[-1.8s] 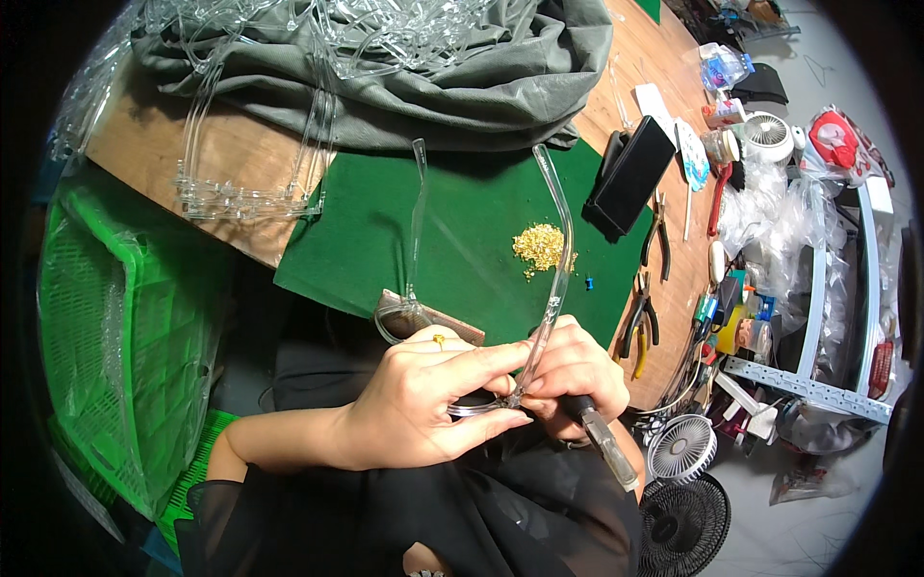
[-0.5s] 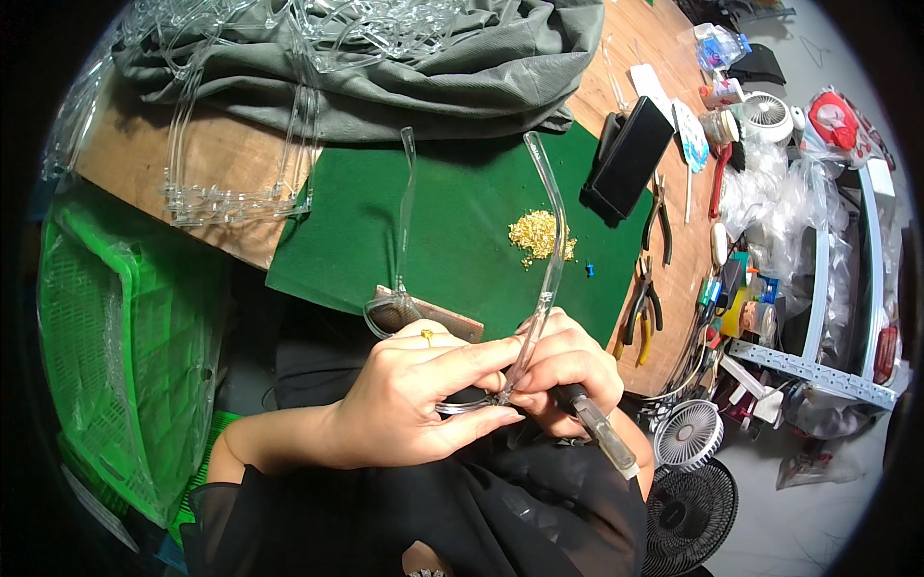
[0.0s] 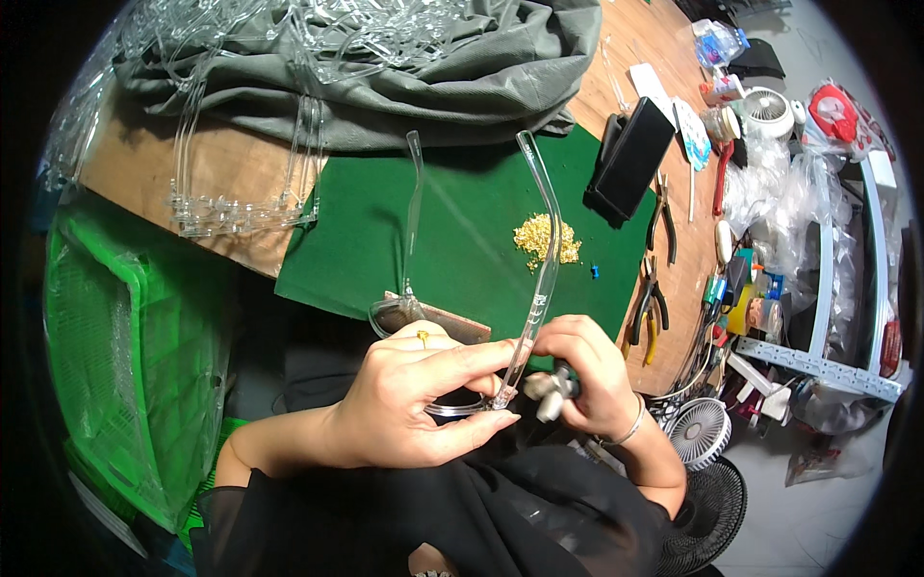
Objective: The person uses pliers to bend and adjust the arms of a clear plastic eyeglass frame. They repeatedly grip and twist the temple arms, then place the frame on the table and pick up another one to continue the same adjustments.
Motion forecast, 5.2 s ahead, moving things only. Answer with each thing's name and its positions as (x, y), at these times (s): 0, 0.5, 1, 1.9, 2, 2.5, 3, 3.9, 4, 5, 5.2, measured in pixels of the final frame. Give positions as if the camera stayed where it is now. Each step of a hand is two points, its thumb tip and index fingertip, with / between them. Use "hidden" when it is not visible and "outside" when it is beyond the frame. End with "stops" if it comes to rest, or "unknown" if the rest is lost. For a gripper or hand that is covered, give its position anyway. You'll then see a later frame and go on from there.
clear plastic eyeglass frame: (513, 375) (503, 377) (508, 366) (479, 322) (474, 329) (463, 361) (454, 335) (462, 362) (461, 359) (190, 359) (169, 359)
black-handled pliers with white jaw: (554, 387) (540, 380) (527, 388) (557, 301) (557, 304) (565, 310) (566, 317) (508, 371) (504, 375) (546, 334) (545, 320)
left hand: (492, 413)/(512, 343) (493, 412)/(518, 341) (488, 407)/(511, 345) (482, 375)/(490, 269) (468, 357)/(489, 264) (424, 297)/(493, 265) (470, 369)/(459, 241) (456, 397)/(431, 376) (457, 398)/(432, 376) (122, 471)/(142, 385) (102, 357)/(128, 345)
right hand: (537, 377)/(538, 347) (529, 391)/(529, 358) (521, 398)/(539, 377) (526, 321)/(530, 303) (526, 326)/(529, 306) (532, 329)/(535, 307) (528, 331)/(534, 312) (504, 377)/(511, 345) (506, 383)/(510, 349) (526, 344)/(533, 320) (520, 330)/(528, 314)

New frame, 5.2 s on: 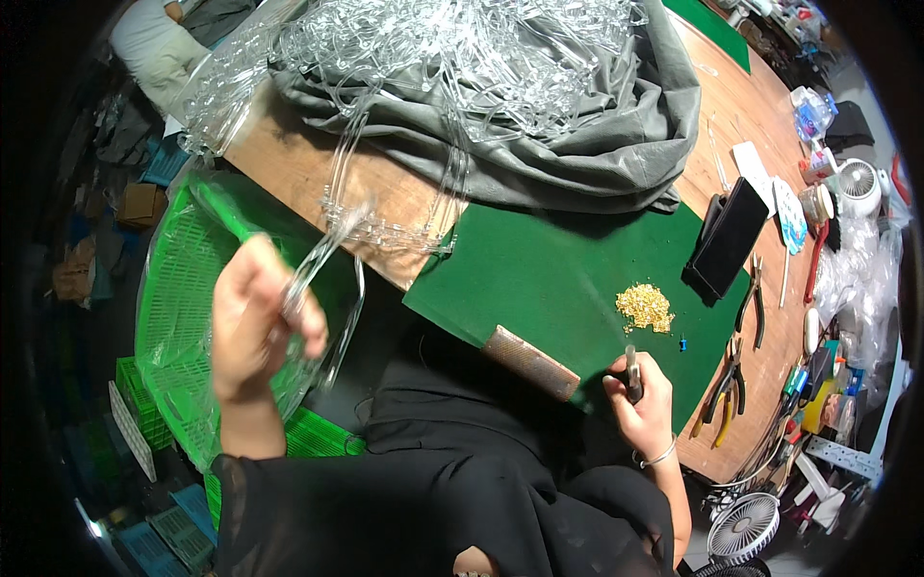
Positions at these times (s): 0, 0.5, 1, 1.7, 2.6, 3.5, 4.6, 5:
clear plastic eyeglass frame: (309, 310) (402, 234) stops
clear plastic eyeglass frame: hidden hidden (545, 81) (537, 293) (529, 342) (525, 334) (545, 355) (543, 359)
black-handled pliers with white jaw: (632, 379) (638, 383) (613, 391) (637, 333) (633, 336) (674, 386) (650, 465) (647, 471)
left hand: (258, 280)/(274, 286) (503, 206)/(503, 176) (565, 22)/(578, 53) (543, 441)/(566, 327) (551, 448)/(564, 338) (564, 442)/(581, 336) (572, 475)/(605, 377) (573, 479)/(604, 378)
right hand: (609, 385)/(619, 371) (613, 384)/(622, 370) (595, 392)/(609, 375) (632, 347)/(639, 337) (628, 346)/(636, 338) (623, 375)/(629, 373) (589, 430)/(604, 420) (579, 435)/(601, 424)

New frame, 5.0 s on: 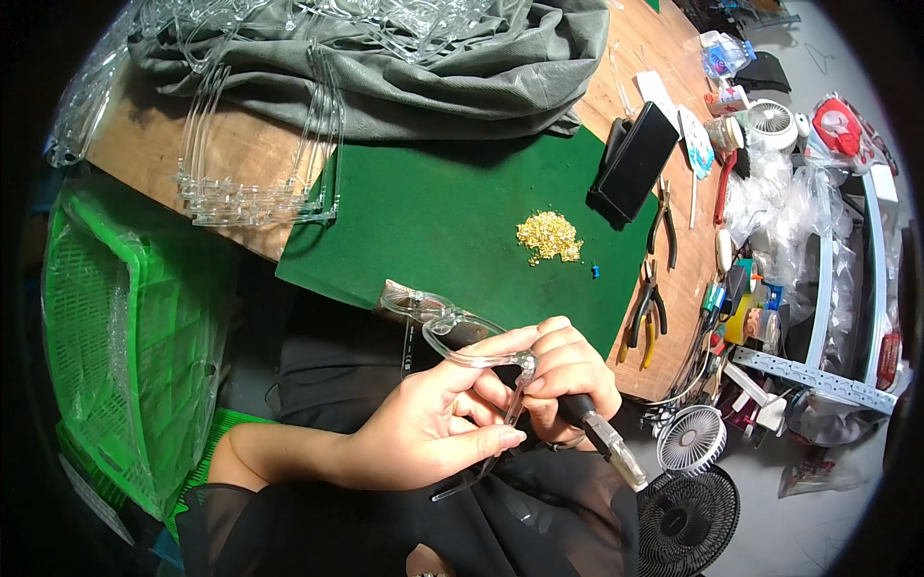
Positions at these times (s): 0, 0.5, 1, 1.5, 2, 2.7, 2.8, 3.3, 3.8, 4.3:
black-handled pliers with white jaw: (595, 427) (579, 420) (595, 426) (596, 426) (592, 437) (593, 429) (593, 434) (531, 405) (516, 404) (518, 422)
left hand: (512, 447)/(521, 328) (500, 443)/(515, 331) (506, 453)/(518, 333) (503, 449)/(516, 336) (506, 454)/(519, 339) (500, 454)/(516, 342) (497, 454)/(516, 345) (479, 438)/(498, 352) (477, 442)/(498, 357) (498, 463)/(521, 400)
right hand: (506, 400)/(530, 384) (504, 397)/(526, 383) (506, 407)/(528, 385) (513, 407)/(532, 390) (501, 412)/(529, 390) (498, 417)/(525, 394) (499, 421)/(525, 397) (524, 406)/(523, 373) (513, 414)/(516, 378) (505, 401)/(518, 384)

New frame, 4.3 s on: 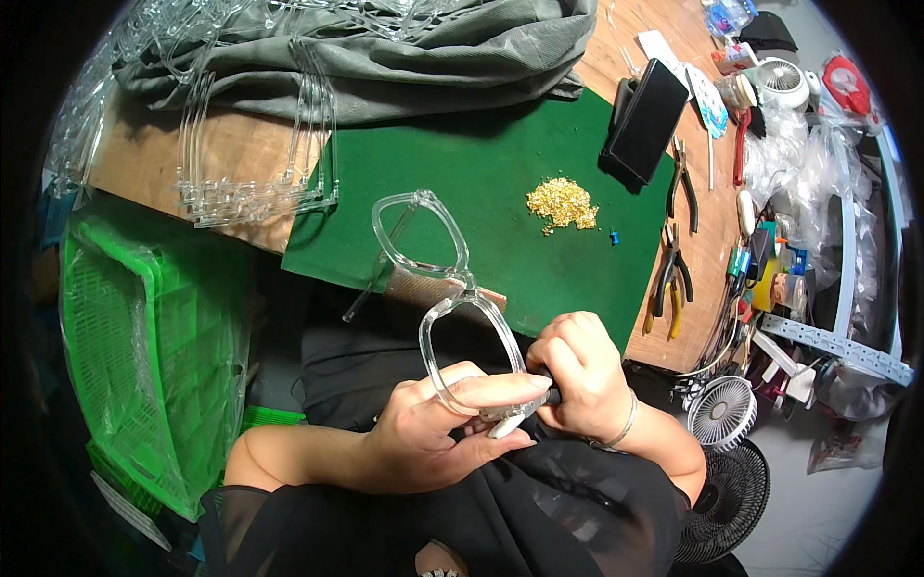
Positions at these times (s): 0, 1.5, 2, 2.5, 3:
clear plastic eyeglass frame: (463, 283) (381, 268) (410, 273) (441, 293) (443, 297)
black-handled pliers with white jaw: (537, 401) (566, 263) (541, 239) (602, 403) (605, 410)
left hand: (517, 446)/(534, 379) (475, 396)/(476, 312) (492, 400)/(483, 290) (513, 418)/(517, 309) (513, 425)/(520, 315)
right hand: (524, 379)/(535, 361) (559, 280)/(568, 248) (542, 251)/(547, 237) (518, 368)/(538, 360) (512, 390)/(537, 371)

